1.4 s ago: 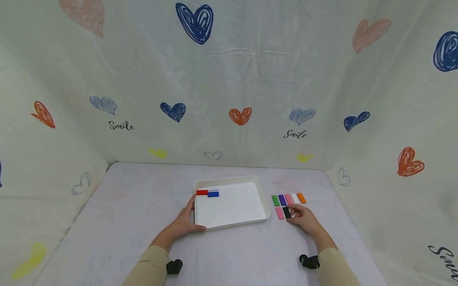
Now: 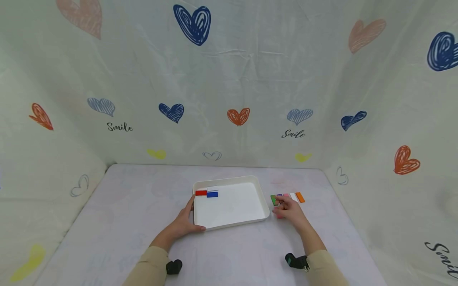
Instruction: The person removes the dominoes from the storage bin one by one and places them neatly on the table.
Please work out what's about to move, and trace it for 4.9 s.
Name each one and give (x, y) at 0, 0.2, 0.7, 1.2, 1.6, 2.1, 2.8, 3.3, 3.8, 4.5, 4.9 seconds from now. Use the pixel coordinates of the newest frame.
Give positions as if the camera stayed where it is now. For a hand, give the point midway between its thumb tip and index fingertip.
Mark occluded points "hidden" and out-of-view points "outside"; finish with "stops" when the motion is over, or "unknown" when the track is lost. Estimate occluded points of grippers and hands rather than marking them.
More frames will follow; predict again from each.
white domino: (213, 189) (213, 189) (213, 189) (213, 189) (213, 189) (213, 191) (213, 194) (215, 196) (216, 198) (221, 197) (229, 195)
right hand: (273, 205) (260, 205) (233, 204) (216, 201) (211, 198) (209, 198) (209, 200) (210, 198) (212, 201) (216, 199) (225, 197)

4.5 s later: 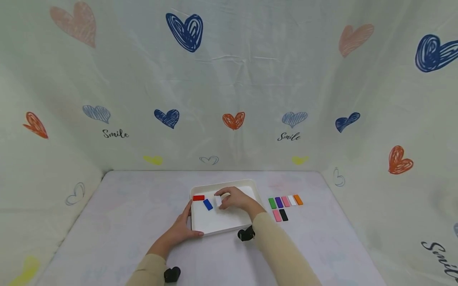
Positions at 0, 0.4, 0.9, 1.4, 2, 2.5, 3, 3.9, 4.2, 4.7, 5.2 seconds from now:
white domino: (218, 201) (227, 198) (251, 196) (273, 201) (284, 208) (291, 213) stops
right hand: (213, 203) (223, 200) (248, 197) (271, 203) (281, 210) (289, 214) stops

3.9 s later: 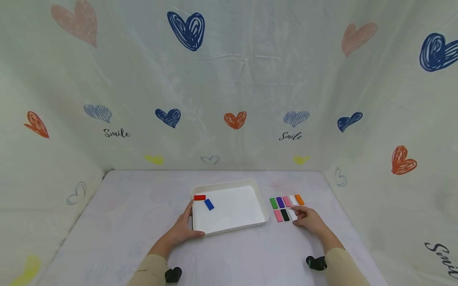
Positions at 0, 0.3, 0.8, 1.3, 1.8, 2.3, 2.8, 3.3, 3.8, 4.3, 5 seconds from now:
right hand: (291, 217) (291, 216) (292, 217) (292, 218) (292, 217) (281, 208) (248, 208) (224, 208) (211, 206) (206, 204) (205, 208)

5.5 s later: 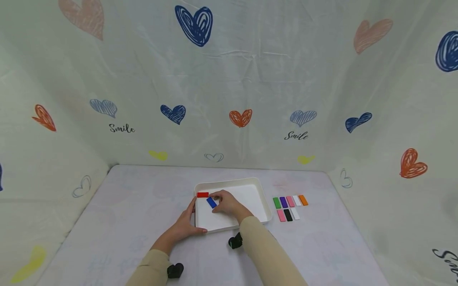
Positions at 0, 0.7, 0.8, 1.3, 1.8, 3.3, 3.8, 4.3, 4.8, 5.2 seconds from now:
blue domino: (212, 203) (213, 204) (212, 205) (214, 207) (224, 206) (290, 203) (299, 207) (304, 211) stops
right hand: (207, 206) (207, 208) (208, 209) (210, 210) (220, 209) (287, 206) (297, 210) (301, 214) stops

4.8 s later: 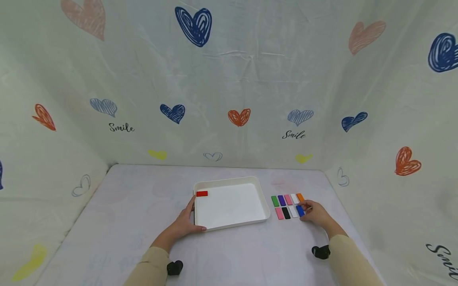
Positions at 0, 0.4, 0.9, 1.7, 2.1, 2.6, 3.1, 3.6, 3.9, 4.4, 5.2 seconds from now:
right hand: (299, 214) (298, 214) (299, 214) (285, 201) (265, 200) (244, 201) (225, 204) (212, 201) (205, 199) (201, 199) (199, 200)

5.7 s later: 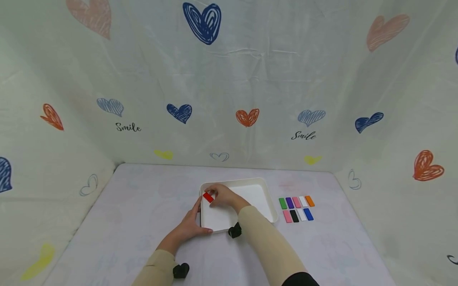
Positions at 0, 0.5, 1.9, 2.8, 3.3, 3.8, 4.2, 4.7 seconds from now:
red domino: (208, 197) (208, 198) (231, 198) (259, 202) (280, 199) (297, 201) (306, 206) (314, 210)
right hand: (204, 201) (204, 201) (228, 202) (256, 206) (277, 202) (294, 203) (304, 208) (312, 213)

